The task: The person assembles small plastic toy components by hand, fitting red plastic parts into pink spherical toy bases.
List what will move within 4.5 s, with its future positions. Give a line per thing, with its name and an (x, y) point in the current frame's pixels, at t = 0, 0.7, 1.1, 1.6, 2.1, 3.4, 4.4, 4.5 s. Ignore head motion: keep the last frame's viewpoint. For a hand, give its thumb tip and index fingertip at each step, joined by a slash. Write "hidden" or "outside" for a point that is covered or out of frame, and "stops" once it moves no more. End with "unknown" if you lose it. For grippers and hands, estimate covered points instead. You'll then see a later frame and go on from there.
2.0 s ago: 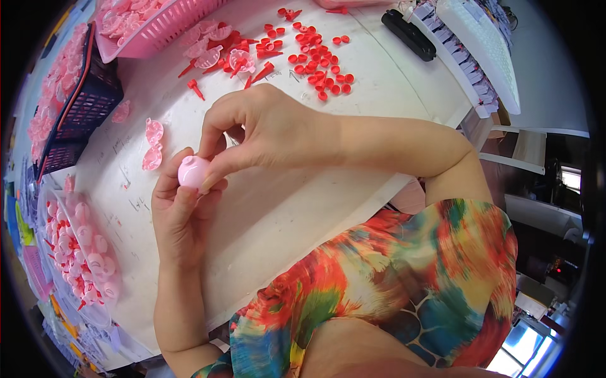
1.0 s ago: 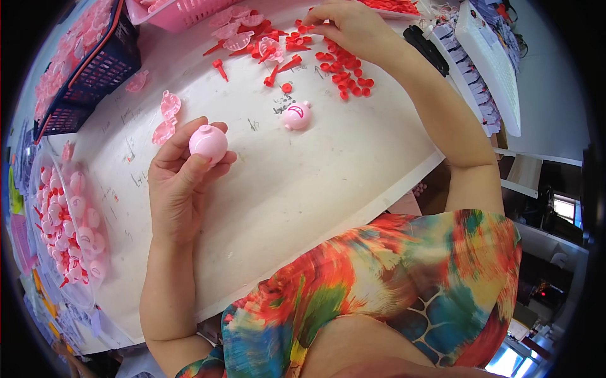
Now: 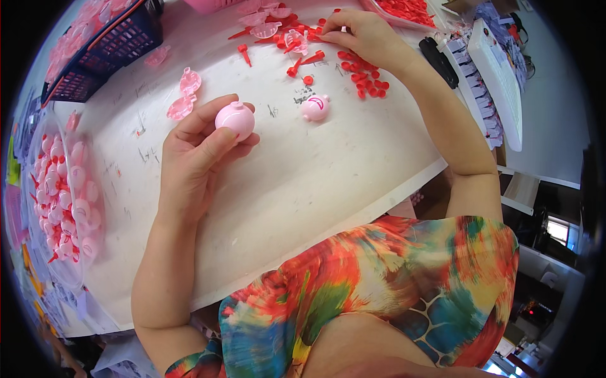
pink plastic toy ball: (235, 122) (209, 98) (212, 102) (237, 124) (243, 128) (248, 132) (235, 123) (234, 125)
small red plastic cap: hidden (254, 103) (250, 99) (266, 103) (265, 110) (272, 117) hidden hidden
left hand: (234, 124)/(236, 99) (203, 94)/(213, 80) (201, 101)/(212, 79) (237, 132)/(238, 97) (245, 139)/(245, 106) (245, 137)/(254, 108) (227, 126)/(243, 97) (225, 126)/(242, 97)
right hand: (327, 36)/(329, 32) (251, 104)/(254, 101) (254, 103)/(252, 93) (270, 101)/(257, 93) (271, 114)/(252, 102) (273, 123)/(254, 107) (267, 113)/(251, 95) (266, 110)/(252, 96)

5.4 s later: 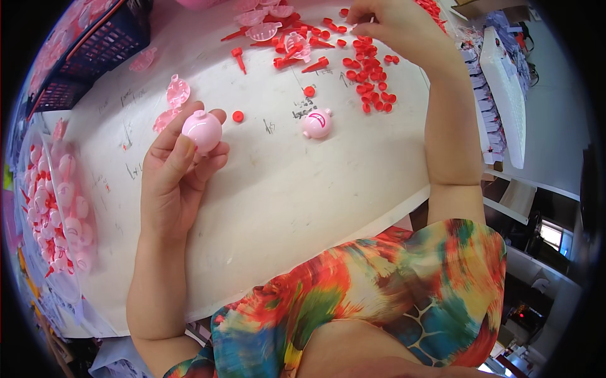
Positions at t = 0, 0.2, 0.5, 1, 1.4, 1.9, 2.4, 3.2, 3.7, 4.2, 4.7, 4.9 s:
pink plastic toy ball: (202, 131) (203, 132) (201, 134) (198, 132) (197, 121) (203, 121) (240, 153) (244, 157) stops
small red plastic cap: hidden hidden hidden hidden (264, 107) (261, 113) (259, 138) (261, 146) (261, 142) (262, 144) stops
left hand: (183, 134)/(198, 104) (185, 134)/(200, 104) (188, 137)/(199, 106) (183, 137)/(195, 104) (180, 123)/(192, 95) (187, 126)/(196, 92) (237, 169)/(243, 118) (244, 168)/(249, 125) (240, 164)/(251, 123) stops
right hand: (366, 30)/(361, 24) (356, 40)/(352, 33) (340, 29)/(341, 24) (309, 37)/(301, 28) (291, 112)/(278, 110) (271, 113)/(266, 102) (274, 142)/(253, 127) (272, 147)/(254, 133) (270, 144)/(252, 130) (274, 146)/(253, 130) (272, 149)/(255, 137) (272, 150)/(254, 138)

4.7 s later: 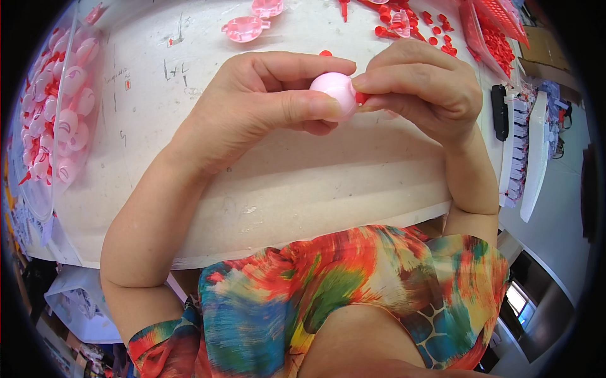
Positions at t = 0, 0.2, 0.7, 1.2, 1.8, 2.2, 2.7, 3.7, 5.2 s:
pink plastic toy ball: (333, 96) (335, 97) (336, 94) (334, 100) (340, 96) (332, 72) (341, 96) (324, 74) (319, 67)
small red plastic cap: (361, 97) (362, 96) (360, 89) (355, 93) (362, 86) (354, 63) (362, 95) (331, 57) hidden
left hand: (339, 103)/(347, 72) (340, 101)/(347, 72) (340, 98)/(348, 67) (338, 104)/(343, 72) (340, 98)/(352, 66) (330, 91)/(337, 37) (333, 118)/(348, 63) (329, 103)/(326, 51) (319, 71)/(323, 35)
right hand: (366, 103)/(361, 82) (367, 103)/(362, 82) (363, 96)/(357, 75) (363, 99)/(355, 81) (385, 97)/(381, 62) (384, 59)/(342, 75) (363, 77)/(337, 91) (351, 43)/(310, 68) (361, 61)/(352, 51)

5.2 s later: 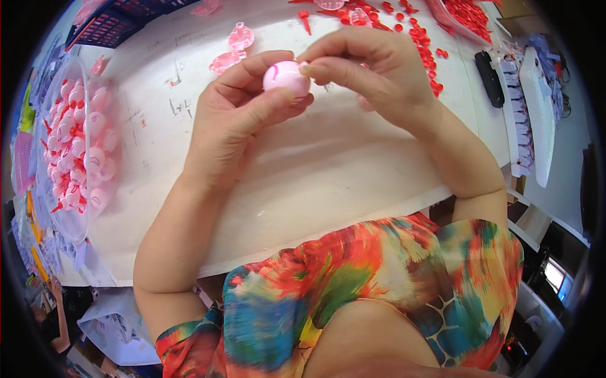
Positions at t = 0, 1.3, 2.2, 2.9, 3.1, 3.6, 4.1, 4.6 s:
pink plastic toy ball: (286, 82) (282, 89) (295, 96) (296, 95) (294, 97) (297, 97) (296, 100) (298, 103)
red pointed plastic stem: hidden (371, 9) (331, 89) (329, 79) (326, 81) (331, 82) (333, 86) (329, 94)
left hand: (283, 86)/(287, 54) (273, 83)/(292, 58) (298, 94)/(306, 73) (299, 90)/(313, 75) (298, 92)/(311, 76) (297, 88)/(313, 78) (297, 92)/(313, 80) (300, 96)/(315, 87)
right hand: (316, 67)/(311, 61) (376, 23)/(364, 14) (337, 102)/(326, 83) (345, 77)/(339, 67) (344, 83)/(340, 68) (349, 88)/(337, 72) (338, 89)/(338, 84) (338, 94)/(341, 101)

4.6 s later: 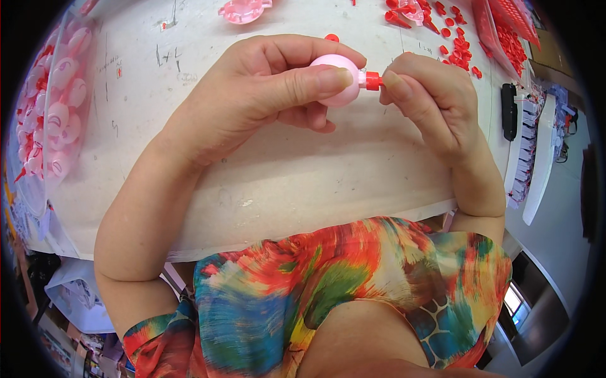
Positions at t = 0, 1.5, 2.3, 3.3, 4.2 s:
pink plastic toy ball: (334, 80) (335, 73) (357, 68) (327, 69) hidden
small red plastic cap: hidden (303, 78) (340, 51) (345, 78) hidden
red pointed plastic stem: (374, 81) (386, 66) hidden hidden hidden
left hand: (347, 73)/(355, 67) (338, 94)/(362, 12) (370, 113)/(377, 44) (315, 78)/(366, 24) (228, 30)/outside
right hand: (387, 85)/(383, 93) (359, 105)/(358, 61) (395, 54)/(337, 64) (364, 79)/(320, 58) (368, 73)/(340, 45)

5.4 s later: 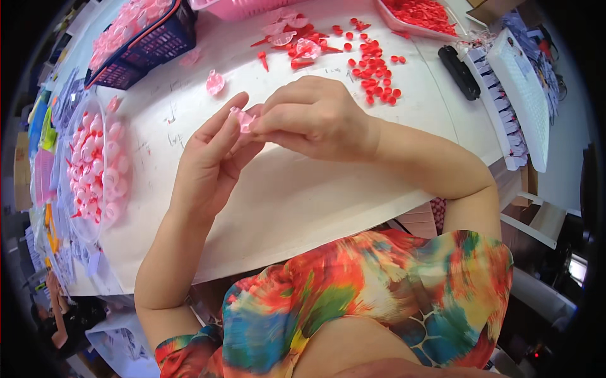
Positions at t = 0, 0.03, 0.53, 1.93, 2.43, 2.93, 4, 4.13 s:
pink plastic half shell: (243, 121) (246, 118) (231, 108) (200, 84) (209, 78) (191, 79) (210, 77) (200, 86)
pink plastic half shell: (215, 83) (215, 83) (215, 83) (215, 83) (215, 83) (215, 83) (223, 80) (225, 92)
pink plastic half shell: (190, 58) (190, 58) (190, 58) (190, 58) (202, 59) (212, 144) stops
pink plastic half shell: hidden hidden (277, 26) (270, 110) stops
left hand: (230, 110)/(249, 97) (230, 110)/(248, 96) (214, 103)/(223, 85) (185, 90)/(194, 77) (189, 89)/(198, 75) (170, 88)/(182, 76) (201, 89)/(198, 67) (192, 93)/(189, 74)
right hand: (269, 129)/(262, 122) (269, 129)/(262, 123) (281, 26)/(283, 15) (224, 63)/(214, 56) (210, 48)/(210, 52) (234, 97)/(236, 88) (227, 82)/(227, 67) (223, 94)/(225, 81)

